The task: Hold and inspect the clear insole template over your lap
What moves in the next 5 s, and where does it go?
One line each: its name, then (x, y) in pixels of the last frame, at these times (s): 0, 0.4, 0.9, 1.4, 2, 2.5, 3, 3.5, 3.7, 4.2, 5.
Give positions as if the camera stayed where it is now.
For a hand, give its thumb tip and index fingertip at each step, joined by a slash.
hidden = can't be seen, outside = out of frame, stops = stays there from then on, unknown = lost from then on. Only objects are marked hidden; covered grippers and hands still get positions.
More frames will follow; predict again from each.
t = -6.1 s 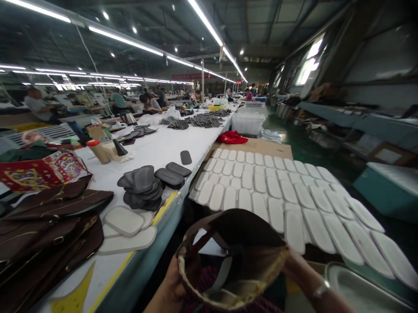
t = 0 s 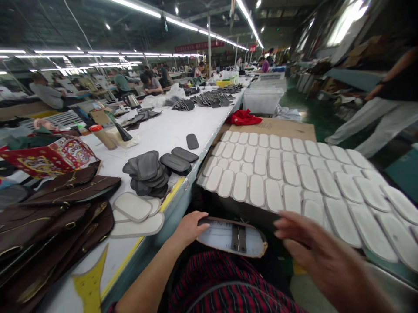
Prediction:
clear oval plastic template with metal hinge: (231, 237) (229, 234) (230, 239) (230, 239) (230, 231) (230, 235) (231, 235) (231, 231) (230, 231) (229, 232) (226, 228)
dark brown leather bag body: (231, 247) (229, 245) (230, 250) (230, 252) (229, 244) (230, 247) (230, 246) (230, 242) (229, 243) (227, 244) (225, 240)
left hand: (208, 224)/(209, 215) (209, 215)/(210, 218) (209, 224)/(213, 220) (207, 225)/(211, 217) (198, 223)/(196, 227) (198, 225)/(197, 231) (198, 223)/(192, 230) (199, 213)/(197, 228) (198, 211)/(196, 228) (200, 221)/(194, 229) (198, 217)/(194, 227)

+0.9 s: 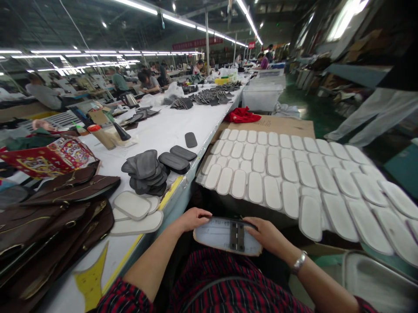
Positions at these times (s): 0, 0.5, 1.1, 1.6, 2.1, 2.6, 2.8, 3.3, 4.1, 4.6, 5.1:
clear oval plastic template with metal hinge: (228, 236) (228, 236) (228, 228) (229, 232) (229, 232) (229, 228) (228, 228) (227, 229) (225, 226) stops
dark brown leather bag body: (228, 247) (228, 248) (228, 240) (228, 243) (229, 243) (228, 239) (228, 239) (226, 241) (223, 237) stops
left hand: (207, 222)/(211, 217) (205, 222)/(209, 215) (196, 221)/(195, 225) (196, 222)/(195, 229) (196, 221)/(191, 228) (198, 211)/(195, 225) (197, 209)/(194, 225) (199, 218)/(192, 227) (196, 215)/(193, 225) stops
right hand: (247, 228)/(243, 220) (249, 231)/(247, 230) (264, 238)/(263, 246) (267, 243)/(264, 246) (270, 247)/(265, 250) unknown

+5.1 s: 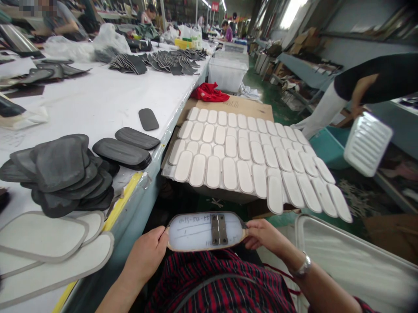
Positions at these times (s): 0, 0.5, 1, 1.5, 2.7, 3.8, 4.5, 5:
dark brown leather bag body: (206, 248) (206, 248) (207, 248) (197, 249) (210, 247) (212, 246) (208, 245) (208, 245)
left hand: (167, 230)/(163, 244) (168, 229)/(164, 244) (184, 236)/(175, 218) (241, 233)/(239, 233) (162, 236)/(162, 243) (166, 232)/(158, 245) (177, 227)/(169, 229) (175, 230)/(174, 229)
right hand: (249, 234)/(243, 237) (245, 222)/(244, 236) (246, 237)/(249, 243) (245, 236)/(246, 243) (241, 233)/(246, 240) (243, 228)/(247, 237) (250, 220)/(250, 227) (249, 230)/(245, 234)

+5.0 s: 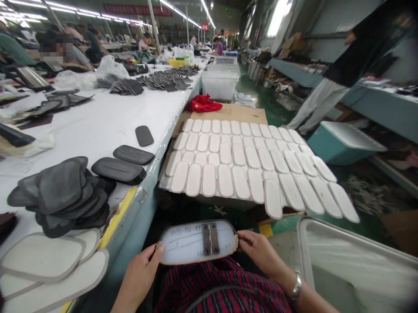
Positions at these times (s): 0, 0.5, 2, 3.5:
left hand: (164, 244)/(165, 244) (162, 246)/(163, 255) (153, 251)/(157, 263) (195, 276)/(197, 269)
right hand: (239, 240)/(236, 244) (237, 237)/(236, 247) (235, 236)/(238, 245) (234, 266)/(230, 253)

